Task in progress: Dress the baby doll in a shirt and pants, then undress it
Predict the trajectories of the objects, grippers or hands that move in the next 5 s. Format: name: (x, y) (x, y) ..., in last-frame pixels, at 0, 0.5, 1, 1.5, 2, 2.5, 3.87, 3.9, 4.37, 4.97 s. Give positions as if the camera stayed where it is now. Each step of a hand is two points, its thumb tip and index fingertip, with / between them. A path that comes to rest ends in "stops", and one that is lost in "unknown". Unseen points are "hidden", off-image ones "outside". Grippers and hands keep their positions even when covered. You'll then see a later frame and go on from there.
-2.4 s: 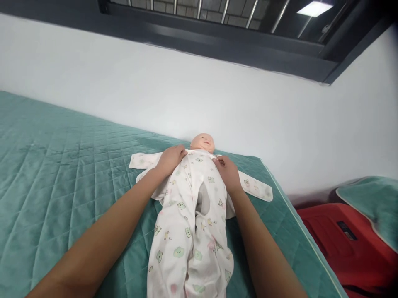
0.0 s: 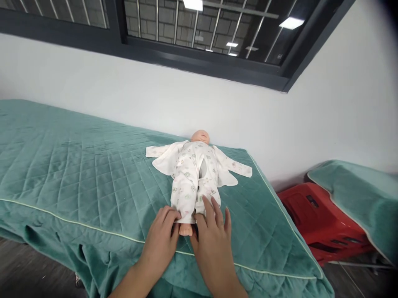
left hand: (177, 220)/(183, 220) (172, 224)/(171, 230) (174, 242)/(180, 229) (199, 227)/(208, 226) (203, 226)/(210, 227) (187, 246)/(194, 245) (193, 144)/(190, 147) (193, 144)/(190, 147) (185, 143)/(184, 144) (183, 142)/(185, 143)
right hand: (195, 226)/(192, 218) (197, 230)/(188, 222) (213, 242)/(211, 223) (212, 226)/(211, 223) (230, 241)/(226, 232) (220, 255)/(211, 245) (211, 146)/(212, 150) (211, 146)/(212, 151) (211, 146)/(213, 152) (209, 144)/(210, 150)

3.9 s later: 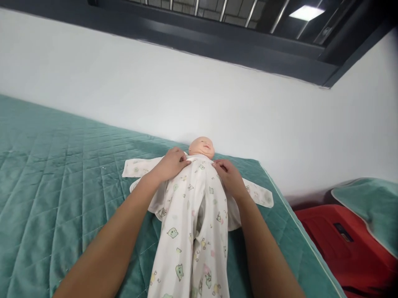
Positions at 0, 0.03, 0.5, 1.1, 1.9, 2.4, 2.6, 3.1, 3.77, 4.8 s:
white patterned baby pants: (192, 225) (192, 225) (191, 226) (189, 226) (189, 227) (188, 233) (189, 229) (189, 245) (187, 244) (192, 256)
left hand: (190, 160)/(185, 164) (189, 160)/(184, 164) (178, 157)/(177, 160) (176, 157)/(178, 158) (179, 162)/(181, 163) (175, 168)/(179, 165) (177, 166)/(180, 163) (191, 173)/(191, 173) (197, 188)/(190, 193) outside
right hand: (216, 164)/(216, 169) (216, 164)/(216, 169) (216, 164)/(218, 172) (213, 161)/(214, 168) (219, 167)/(217, 166) (224, 190)/(219, 181) (218, 189)/(218, 175) (212, 198)/(212, 186) (208, 201)/(207, 189) outside

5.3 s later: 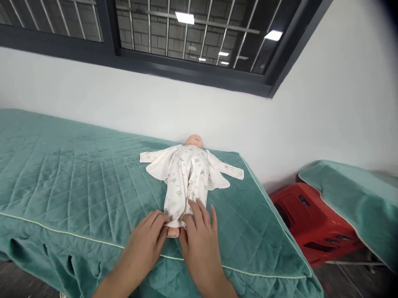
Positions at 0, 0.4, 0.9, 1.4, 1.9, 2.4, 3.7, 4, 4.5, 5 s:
left hand: (167, 225)/(172, 225) (156, 238)/(159, 232) (175, 237)/(185, 224) (183, 231)/(189, 226) (176, 240)/(185, 232) (166, 232)/(173, 225) (169, 185)/(174, 181) (178, 183)/(183, 178) (180, 184)/(185, 176) (184, 188)/(188, 180)
right hand: (185, 224)/(181, 223) (183, 234)/(180, 236) (196, 239)/(199, 219) (206, 240)/(204, 238) (213, 248)/(208, 239) (187, 233)/(180, 225) (214, 215)/(205, 203) (207, 189)/(202, 184) (209, 190)/(205, 190) (207, 194)/(199, 188)

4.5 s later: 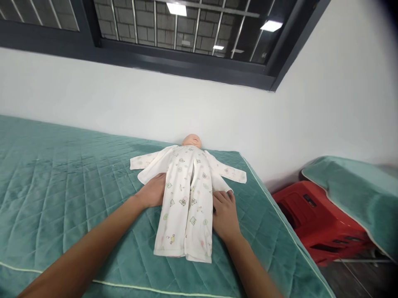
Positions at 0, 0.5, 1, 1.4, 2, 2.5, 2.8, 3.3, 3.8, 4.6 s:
white patterned baby shirt: (158, 166) (158, 167) (158, 167) (156, 168) (156, 168) (159, 164) (160, 168) (158, 169) (165, 167) (179, 157)
left hand: (176, 194)/(181, 183) (179, 199)/(184, 188) (179, 198)/(182, 191) (168, 203)/(175, 204) (169, 192)/(172, 198) (157, 179)/(160, 179) (148, 177)/(150, 174) (146, 175)/(138, 172) (144, 174)/(141, 174) (186, 172)/(188, 177)
right hand: (209, 200)/(204, 200) (206, 205)/(197, 198) (206, 204)/(198, 205) (205, 204)/(198, 205) (207, 209)/(200, 211) (218, 212)/(212, 203) (227, 193)/(234, 188) (229, 184)/(230, 178) (201, 203)/(189, 192) (202, 169)/(202, 176)

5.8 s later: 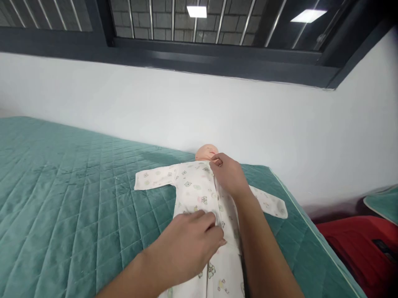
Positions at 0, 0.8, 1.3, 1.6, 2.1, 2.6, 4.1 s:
white patterned baby shirt: (202, 190) (206, 203) stops
left hand: (217, 239)/(216, 243) (208, 159)/(211, 163) (209, 161)/(212, 164) (208, 162)/(211, 166) (208, 164)/(208, 166) (207, 164)/(209, 164) (208, 167)/(210, 168)
right hand: (216, 162)/(212, 161) (216, 167)/(220, 175) (215, 161)/(211, 163) (214, 161)/(210, 163) (211, 164)/(209, 164) (210, 169)/(209, 165) (219, 176)/(210, 171)

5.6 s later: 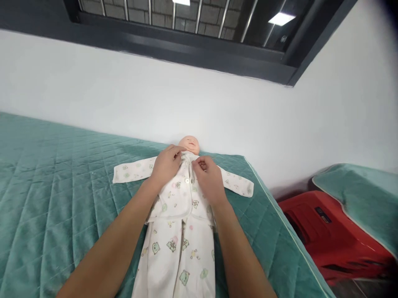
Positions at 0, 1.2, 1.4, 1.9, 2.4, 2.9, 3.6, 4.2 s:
left hand: (180, 154)/(188, 151) (187, 165)/(188, 163) (186, 165)/(187, 165) (190, 164)/(188, 170) (185, 168)/(186, 167) (184, 168)/(187, 163) (183, 165)/(191, 164) (183, 178)/(186, 183)
right hand: (196, 161)/(195, 164) (188, 167)/(189, 165) (186, 170)/(189, 165) (186, 173)/(189, 167) (187, 173)/(189, 165) (194, 168)/(192, 166) (197, 167)/(191, 165) (186, 185)/(195, 187)

